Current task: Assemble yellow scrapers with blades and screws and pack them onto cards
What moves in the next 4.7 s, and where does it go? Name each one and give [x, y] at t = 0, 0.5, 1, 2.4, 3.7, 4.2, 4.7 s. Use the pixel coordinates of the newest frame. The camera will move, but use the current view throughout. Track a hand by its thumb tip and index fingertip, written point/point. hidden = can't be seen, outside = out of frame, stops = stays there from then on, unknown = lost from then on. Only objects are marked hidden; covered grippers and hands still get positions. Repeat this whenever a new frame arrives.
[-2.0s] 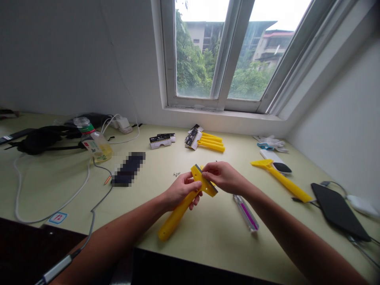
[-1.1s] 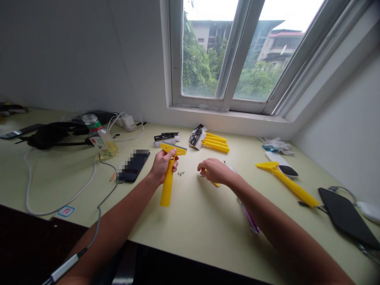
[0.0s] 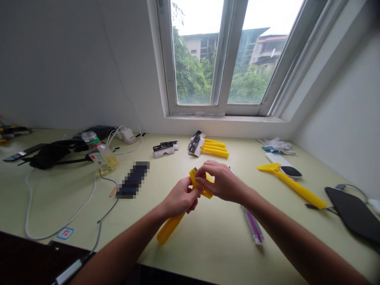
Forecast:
yellow scraper: [185, 204] [183, 202] [192, 187] [162, 181] [180, 197] [178, 193] [180, 197]
purple-handled screwdriver: [249, 216] [249, 216] [249, 216] [249, 216] [249, 216] [245, 208] [276, 153]
left hand: [204, 185]/[200, 191] [204, 185]/[201, 191] [201, 193]/[209, 187] [174, 157]/[177, 153] [197, 180]/[197, 177] [191, 174]/[187, 170] [194, 176]/[191, 173]
right hand: [197, 179]/[198, 181] [196, 179]/[199, 181] [198, 172]/[205, 175] [186, 181]/[187, 185] [200, 169]/[199, 158] [253, 219]/[249, 203] [275, 139]/[279, 138]

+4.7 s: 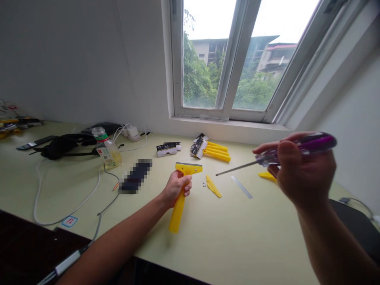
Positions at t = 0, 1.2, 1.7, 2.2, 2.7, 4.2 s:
purple-handled screwdriver: [276, 157] [239, 162] [230, 157] stops
left hand: [195, 177]/[192, 173] [196, 179]/[192, 175] [191, 173]/[185, 170] stops
right hand: [277, 145]/[281, 144] [233, 161]/[252, 144] [244, 160]/[245, 140] [242, 160]/[242, 142] [242, 158]/[243, 143] [241, 159]/[237, 140]

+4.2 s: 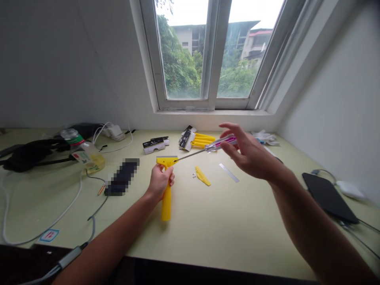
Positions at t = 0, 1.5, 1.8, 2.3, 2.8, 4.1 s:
yellow scraper: [167, 188] [163, 182] [167, 182] [169, 177] [169, 183] [175, 195]
purple-handled screwdriver: [211, 148] hidden [231, 157] stops
yellow blade cover: [202, 176] [202, 176] [202, 176] [195, 170] [194, 171] [198, 175]
left hand: [177, 167]/[170, 165] [170, 162]/[165, 161] [165, 160]/[169, 160] [172, 161]/[169, 158] [174, 161]/[173, 160] [183, 169]/[182, 167]

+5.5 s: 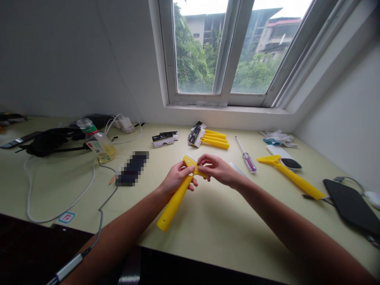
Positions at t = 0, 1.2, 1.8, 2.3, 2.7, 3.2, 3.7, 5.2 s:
yellow scraper: [181, 190] [183, 189] [192, 164] [168, 155] [168, 160] [182, 177] stops
purple-handled screwdriver: [246, 156] [246, 156] [246, 156] [246, 156] [246, 156] [246, 156] [246, 156] [274, 124]
left hand: [197, 166]/[195, 166] [198, 166]/[196, 165] [190, 172]/[204, 166] [171, 152]/[177, 145] [175, 152]/[178, 145] [189, 160]/[189, 153] [194, 166]/[193, 158] [193, 165]/[189, 158]
right hand: [198, 169]/[198, 167] [200, 170]/[198, 159] [204, 162]/[198, 157] [182, 174]/[179, 173] [179, 171]/[179, 175] [197, 149]/[195, 150] [195, 157]/[197, 159] [280, 129]/[280, 121]

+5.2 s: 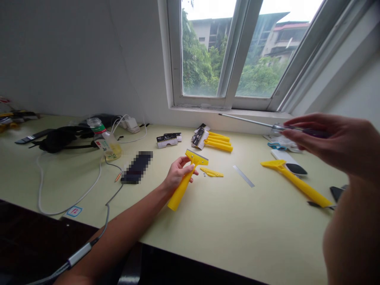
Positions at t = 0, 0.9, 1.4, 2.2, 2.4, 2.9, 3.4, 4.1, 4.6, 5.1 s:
yellow scraper: [185, 180] [185, 179] [183, 178] [182, 176] [181, 176] [181, 176] [181, 176] [181, 176] [180, 176] [178, 175]
purple-handled screwdriver: [278, 128] [245, 153] [240, 155] [237, 145] [234, 145] [232, 145] [232, 144] [232, 144] [229, 144] [226, 145]
left hand: [196, 166]/[192, 159] [195, 165]/[192, 159] [195, 163]/[189, 158] [193, 162]/[186, 157] [191, 161]/[184, 156] [190, 160]/[183, 155] [190, 161]/[184, 155] [191, 160]/[184, 156] [190, 160]/[182, 156] [188, 158]/[180, 155]
right hand: [283, 133]/[284, 126] [251, 157]/[248, 153] [243, 158]/[241, 140] [251, 143]/[248, 127] [249, 143]/[248, 125] [248, 142]/[251, 120] [247, 146]/[250, 121] [250, 142]/[254, 121] [243, 143]/[247, 124] [239, 147]/[242, 130]

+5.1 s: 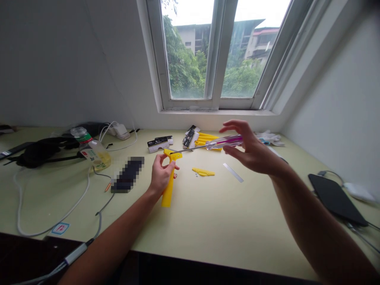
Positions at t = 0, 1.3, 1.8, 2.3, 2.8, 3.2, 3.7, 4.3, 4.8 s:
yellow scraper: [170, 178] [151, 163] [128, 155] [129, 147] [173, 140] [173, 137] [172, 141] [172, 145] [206, 166]
purple-handled screwdriver: [213, 145] [240, 155] stops
black and white packaging card: [158, 145] [158, 145] [153, 142] [170, 159] [189, 157] [185, 161] [178, 171] [182, 161] [197, 146]
left hand: [178, 161]/[171, 158] [151, 149]/[144, 152] [128, 143]/[120, 148] [128, 137]/[120, 139] [174, 129]/[165, 133] [176, 128]/[168, 134] [174, 130]/[167, 136] [174, 139]/[167, 143] [175, 143]/[174, 141]
right hand: [223, 146]/[224, 129] [233, 152]/[238, 152] [144, 150]/[157, 137] [170, 175]/[173, 145] [179, 171]/[189, 143] [185, 159]/[192, 142] [188, 160]/[192, 162] [187, 162]/[187, 156] [204, 144]/[211, 137]

